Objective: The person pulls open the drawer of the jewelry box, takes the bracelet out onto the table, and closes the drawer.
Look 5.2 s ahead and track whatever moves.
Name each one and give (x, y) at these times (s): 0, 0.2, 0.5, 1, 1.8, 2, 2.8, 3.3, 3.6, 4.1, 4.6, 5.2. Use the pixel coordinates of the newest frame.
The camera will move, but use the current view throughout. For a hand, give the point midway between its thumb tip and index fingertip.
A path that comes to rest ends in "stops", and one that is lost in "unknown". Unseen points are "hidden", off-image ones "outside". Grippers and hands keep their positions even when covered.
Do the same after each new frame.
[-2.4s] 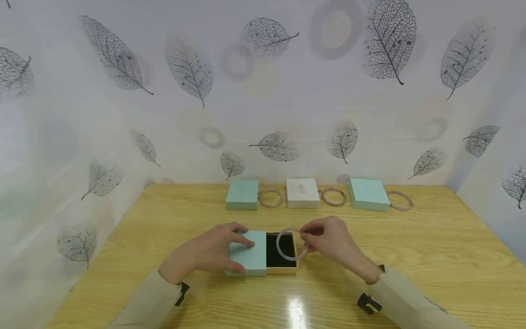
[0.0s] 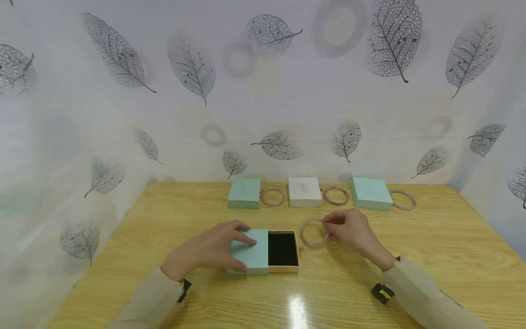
right hand: (323, 226) (323, 227) (324, 229) (323, 230) (322, 231) (322, 231) (319, 232) (301, 251) (299, 247) (298, 245) (297, 245) (294, 246)

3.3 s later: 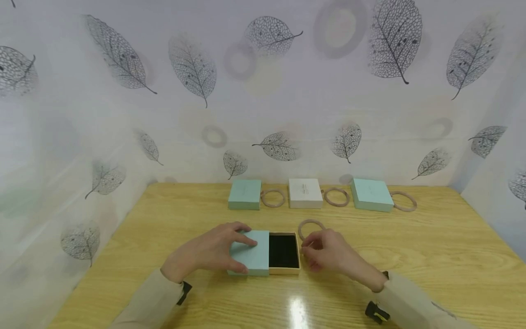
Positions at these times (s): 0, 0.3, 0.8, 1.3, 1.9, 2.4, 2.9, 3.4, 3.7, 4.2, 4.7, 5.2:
right hand: (301, 252) (300, 248) (299, 246) (297, 246) (294, 247) (292, 248) (290, 247) (288, 247) (286, 247) (284, 247) (282, 247) (279, 247)

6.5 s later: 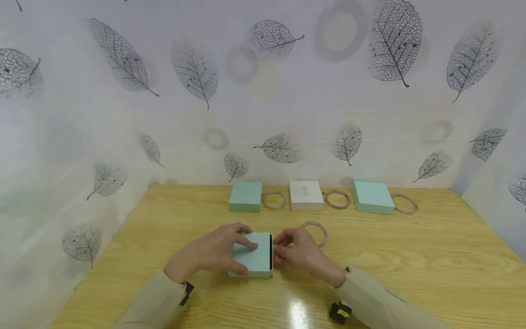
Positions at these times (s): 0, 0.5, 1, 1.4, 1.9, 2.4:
light blue jewelry box with drawer: (251, 254) (251, 254) (251, 253) (258, 246) (267, 237) (272, 234)
left hand: (253, 260) (253, 261) (254, 259) (260, 252) (270, 243) (274, 238)
right hand: (275, 249) (271, 248) (271, 247) (280, 243) (299, 238) (308, 236)

